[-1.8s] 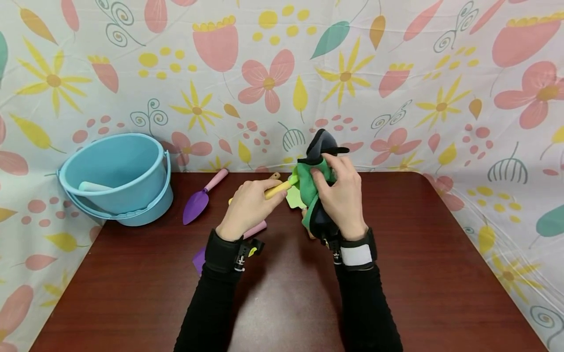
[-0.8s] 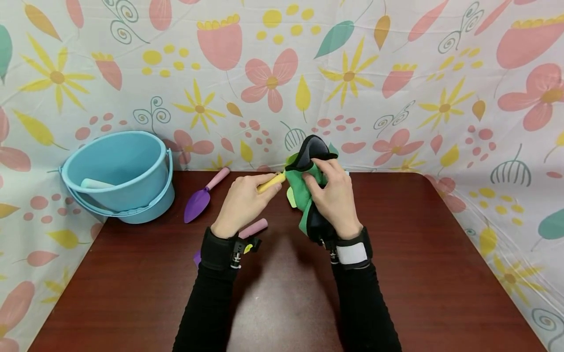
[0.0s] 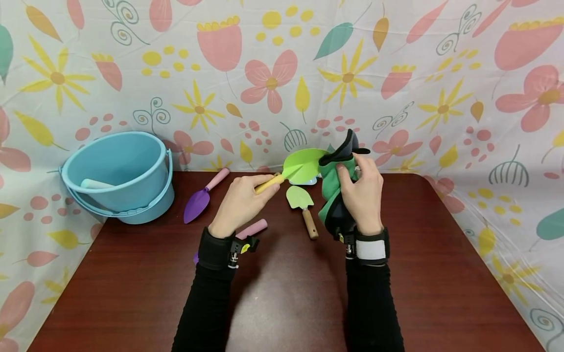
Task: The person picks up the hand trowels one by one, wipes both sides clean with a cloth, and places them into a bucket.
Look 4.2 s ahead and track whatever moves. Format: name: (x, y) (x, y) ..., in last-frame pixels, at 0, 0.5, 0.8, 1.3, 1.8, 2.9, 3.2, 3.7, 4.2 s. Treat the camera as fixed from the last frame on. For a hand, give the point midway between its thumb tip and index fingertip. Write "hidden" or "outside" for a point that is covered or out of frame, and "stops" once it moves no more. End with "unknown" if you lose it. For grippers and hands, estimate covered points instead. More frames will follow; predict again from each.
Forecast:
green trowel with yellow handle: (286, 175) (289, 174) (295, 179) (300, 184) (298, 184) (284, 184) (282, 183) (286, 190) (292, 193)
green and black cloth: (337, 186) (338, 188) (327, 197) (313, 207) (311, 207) (326, 198) (329, 198) (331, 197) (334, 201)
left hand: (287, 181) (289, 182) (295, 189) (300, 193) (298, 196) (280, 200) (278, 198) (281, 203) (289, 205)
right hand: (351, 159) (357, 158) (347, 159) (338, 168) (336, 171) (347, 159) (351, 160) (356, 164) (335, 214)

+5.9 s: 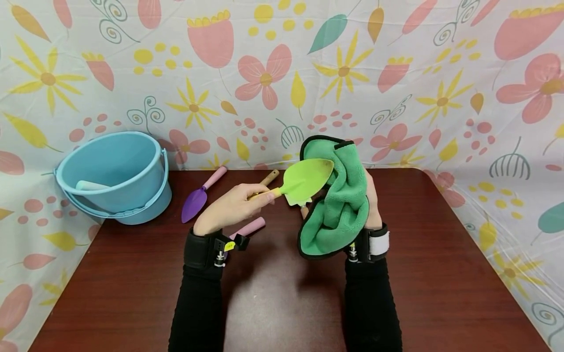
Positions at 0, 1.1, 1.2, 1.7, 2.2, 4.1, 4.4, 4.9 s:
green trowel with yellow handle: (285, 189) (279, 171) (281, 171) (294, 178) (294, 188) (253, 180) (223, 173) (182, 167)
green and black cloth: (337, 198) (325, 202) (325, 202) (322, 207) (328, 205) (341, 208) (350, 208) (364, 207)
left hand: (281, 201) (279, 187) (280, 187) (291, 195) (290, 202) (248, 190) (222, 183) (183, 177)
right hand: (326, 205) (325, 200) (324, 198) (323, 212) (324, 216) (345, 171) (355, 168) (372, 176)

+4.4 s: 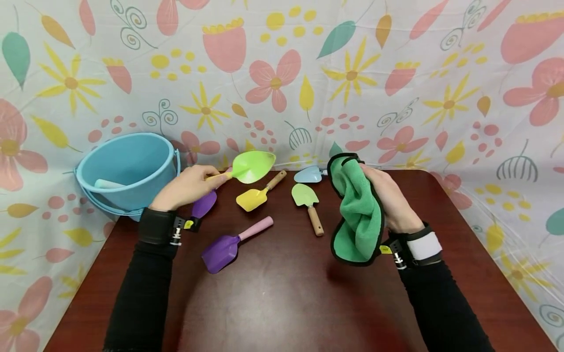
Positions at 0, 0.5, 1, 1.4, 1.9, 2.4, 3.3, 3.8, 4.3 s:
green trowel with yellow handle: (234, 173) (195, 167) (152, 163) (128, 163) (118, 169) (119, 175) hidden hidden hidden
green and black cloth: (357, 208) (371, 207) (385, 214) (395, 222) (397, 230) (394, 241) (391, 250) stops
left hand: (233, 183) (196, 177) (155, 170) (129, 170) (115, 174) (117, 184) (135, 181) (139, 178) (163, 170)
right hand: (362, 169) (379, 176) (394, 186) (404, 193) (403, 200) (400, 211) (398, 220) (397, 217) (403, 217)

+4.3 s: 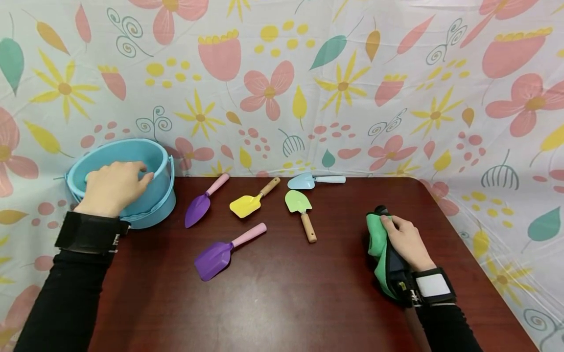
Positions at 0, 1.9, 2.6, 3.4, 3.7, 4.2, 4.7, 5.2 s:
green and black cloth: (385, 253) (365, 248) (364, 249) (357, 245) (353, 244) (339, 234) (321, 221) (304, 212)
square purple trowel with pink handle: (231, 245) hidden (229, 250) (249, 224) (241, 230) (245, 229) (262, 222) (281, 210)
right hand: (393, 222) (372, 220) (371, 221) (365, 218) (360, 217) (345, 209) (329, 197) (315, 189)

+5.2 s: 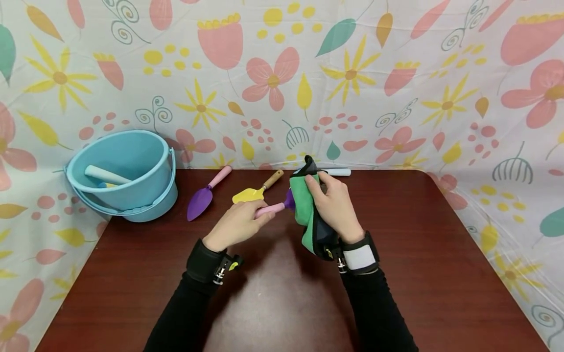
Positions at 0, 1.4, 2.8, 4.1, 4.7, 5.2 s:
green and black cloth: (309, 207) (311, 198) (313, 199) (329, 199) (331, 196) (308, 199)
square purple trowel with pink handle: (285, 205) (289, 191) (284, 185) (293, 193) stops
left hand: (279, 217) (286, 203) (280, 195) (290, 205) (288, 200) (290, 200)
right hand: (321, 184) (319, 178) (321, 179) (336, 175) (339, 172) (313, 176)

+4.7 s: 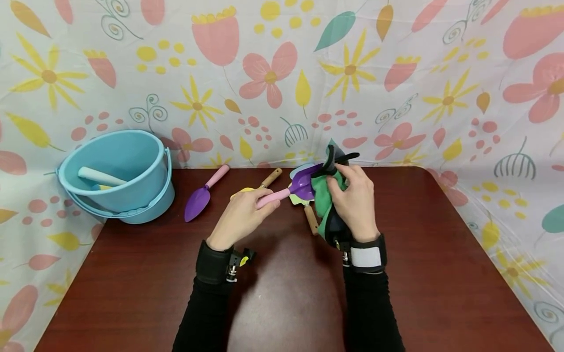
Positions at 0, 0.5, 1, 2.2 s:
green and black cloth: (330, 196) (307, 199) (317, 197) (346, 196)
right hand: (339, 170) (312, 175) (324, 172) (368, 165)

